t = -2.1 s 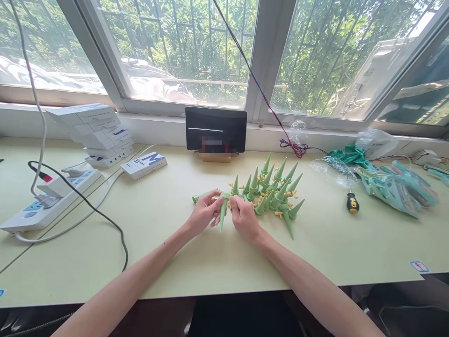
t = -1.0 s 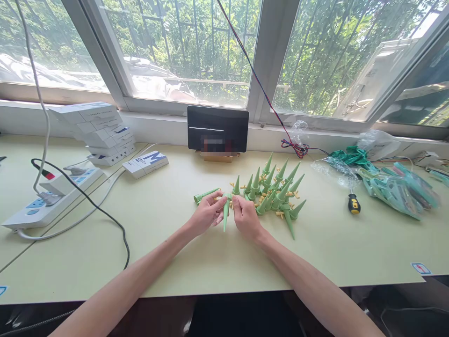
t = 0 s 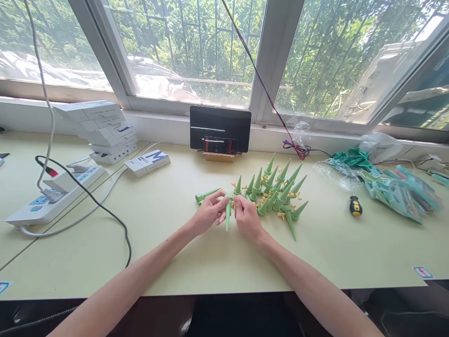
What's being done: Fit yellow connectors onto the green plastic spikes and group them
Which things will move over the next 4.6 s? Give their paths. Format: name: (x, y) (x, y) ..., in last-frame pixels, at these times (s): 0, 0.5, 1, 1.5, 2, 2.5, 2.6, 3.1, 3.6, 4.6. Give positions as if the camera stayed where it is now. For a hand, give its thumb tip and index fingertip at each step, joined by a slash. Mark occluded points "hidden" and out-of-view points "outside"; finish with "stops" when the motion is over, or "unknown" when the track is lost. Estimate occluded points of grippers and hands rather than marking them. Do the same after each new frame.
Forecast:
green plastic spike: (228, 213) (229, 213) (229, 212) (231, 213) (227, 211) (223, 210) (222, 211) (223, 212) (226, 217) (227, 223)
right hand: (236, 197)/(239, 211) (232, 194)/(240, 208) (236, 197)/(240, 211) (234, 196)/(239, 210) (233, 196)/(233, 213) (234, 194)/(234, 214) (233, 194)/(232, 214) (235, 194)/(233, 214) (247, 189)/(246, 200) (240, 195)/(241, 207)

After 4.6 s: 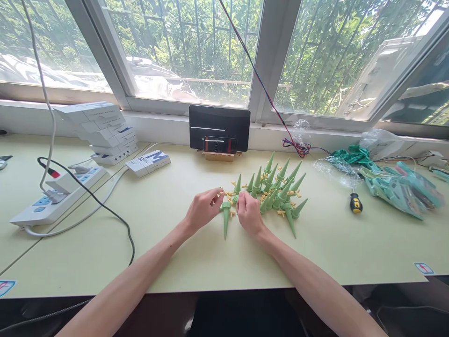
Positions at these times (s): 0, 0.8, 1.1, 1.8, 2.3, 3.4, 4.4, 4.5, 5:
left hand: (223, 195)/(224, 197) (218, 198)/(222, 199) (219, 198)/(221, 205) (217, 198)/(220, 206) (216, 199)/(219, 205) (217, 192)/(220, 195) (221, 191)/(220, 194) (221, 191)/(221, 195) (229, 198)/(230, 203)
right hand: (240, 193)/(241, 205) (233, 202)/(229, 202) (231, 203)/(228, 204) (229, 205)/(226, 206) (228, 206)/(225, 208) (226, 209)/(224, 209) (227, 203)/(231, 201) (226, 203)/(230, 202) (231, 204)/(229, 203)

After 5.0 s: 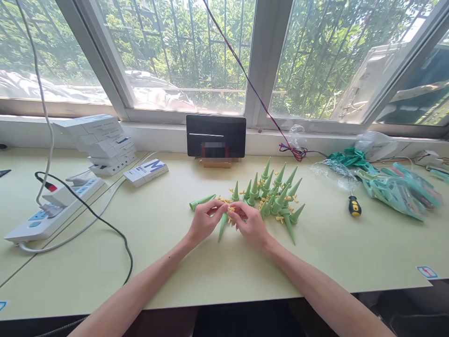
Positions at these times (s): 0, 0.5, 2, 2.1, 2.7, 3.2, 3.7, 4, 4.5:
green plastic spike: (223, 226) (223, 226) (223, 226) (223, 226) (223, 226) (221, 224) (220, 223) (219, 222) (218, 217)
small yellow connector: (229, 205) (230, 205) (232, 204) (235, 205) stops
left hand: (227, 205)/(228, 210) (228, 205)/(230, 212) (228, 209)/(229, 215) (227, 207)/(226, 215) (227, 208)/(228, 211) (231, 216)/(231, 211) (228, 212)/(230, 214) (224, 204)/(225, 205) (220, 199)/(222, 198)
right hand: (230, 212)/(228, 210) (234, 207)/(228, 209) (235, 206)/(236, 206) (238, 203)/(237, 205) (242, 200)/(242, 202) (238, 203)/(240, 208) (236, 204)/(238, 209) (238, 204)/(238, 207) (239, 204)/(239, 205)

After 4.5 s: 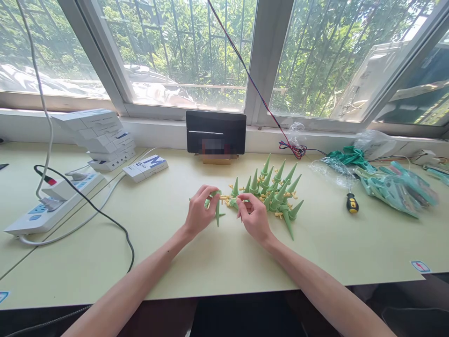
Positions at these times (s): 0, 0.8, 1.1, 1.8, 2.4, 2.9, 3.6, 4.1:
green plastic spike: (217, 210) (221, 214) (221, 215) stops
small yellow connector: (236, 199) (230, 202) (229, 202) (229, 203) (230, 206) stops
left hand: (219, 194)/(221, 194) (223, 199)/(225, 198) (224, 201)/(226, 200) (225, 202)/(227, 201) stops
right hand: (238, 200)/(237, 201) (232, 205)/(231, 204) (231, 206)/(230, 205) (231, 205)/(231, 206) (233, 203)/(235, 215) (233, 203)/(234, 217) (234, 202)/(235, 218) (230, 206)/(233, 214)

